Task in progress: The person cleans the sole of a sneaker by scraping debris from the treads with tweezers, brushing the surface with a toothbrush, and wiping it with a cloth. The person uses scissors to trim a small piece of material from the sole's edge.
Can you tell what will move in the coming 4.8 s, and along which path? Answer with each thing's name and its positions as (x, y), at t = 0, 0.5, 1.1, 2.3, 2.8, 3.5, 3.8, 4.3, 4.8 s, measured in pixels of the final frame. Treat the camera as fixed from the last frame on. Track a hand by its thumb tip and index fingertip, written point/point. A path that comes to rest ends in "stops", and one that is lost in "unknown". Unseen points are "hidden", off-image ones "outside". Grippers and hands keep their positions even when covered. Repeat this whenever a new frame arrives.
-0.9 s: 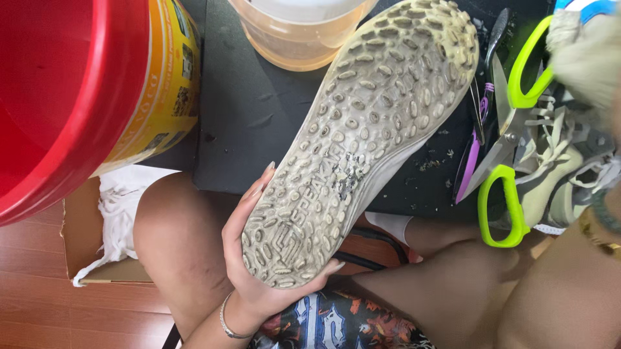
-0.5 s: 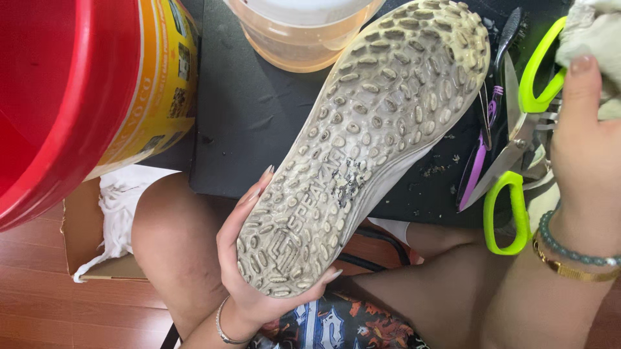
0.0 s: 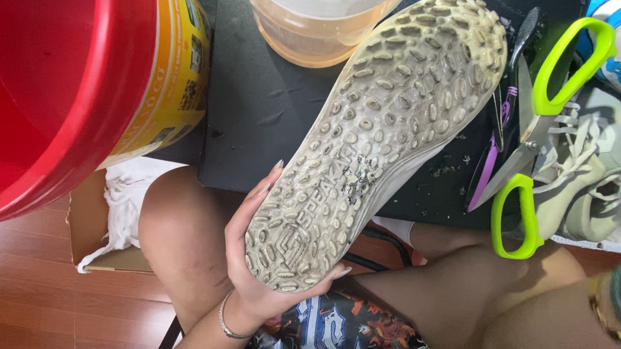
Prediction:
dirty white sneaker with studded sole: (369, 147) (365, 157) (362, 158) (372, 157) (376, 159) (379, 160) (377, 157) (378, 155) (372, 156)
crumpled white cloth: (557, 168) (482, 344) (390, 297) (384, 227) (416, 263) (400, 237) (394, 228) (392, 226) (385, 245)
left hand: (343, 271)/(259, 192) (343, 275)/(264, 197) (341, 275)/(261, 199) (343, 284)/(271, 205) (343, 276)/(267, 203) (343, 283)/(272, 204) (344, 283)/(274, 205) (342, 285)/(269, 206) (339, 274)/(264, 204)
right hand: (543, 126)/(569, 103) (436, 291)/(484, 255) (407, 298)/(420, 285) (403, 242)/(402, 213) (434, 275)/(446, 270) (408, 256)/(407, 231) (402, 237)/(405, 218) (403, 234)/(402, 213) (395, 256)/(389, 239)

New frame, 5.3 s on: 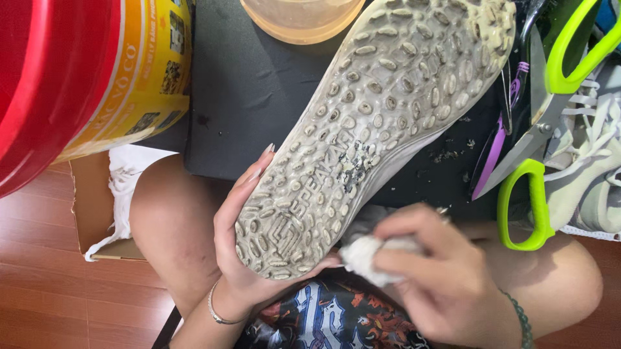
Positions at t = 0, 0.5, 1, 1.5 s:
crumpled white cloth: (369, 257) (391, 265) (517, 171) outside
left hand: (338, 265)/(252, 181) (332, 278)/(248, 177) (329, 264)/(245, 173) (336, 257)/(248, 189)
right hand: (400, 260)/(383, 247) (408, 282)/(412, 258) (563, 214)/(587, 190) (558, 136)/(564, 130)

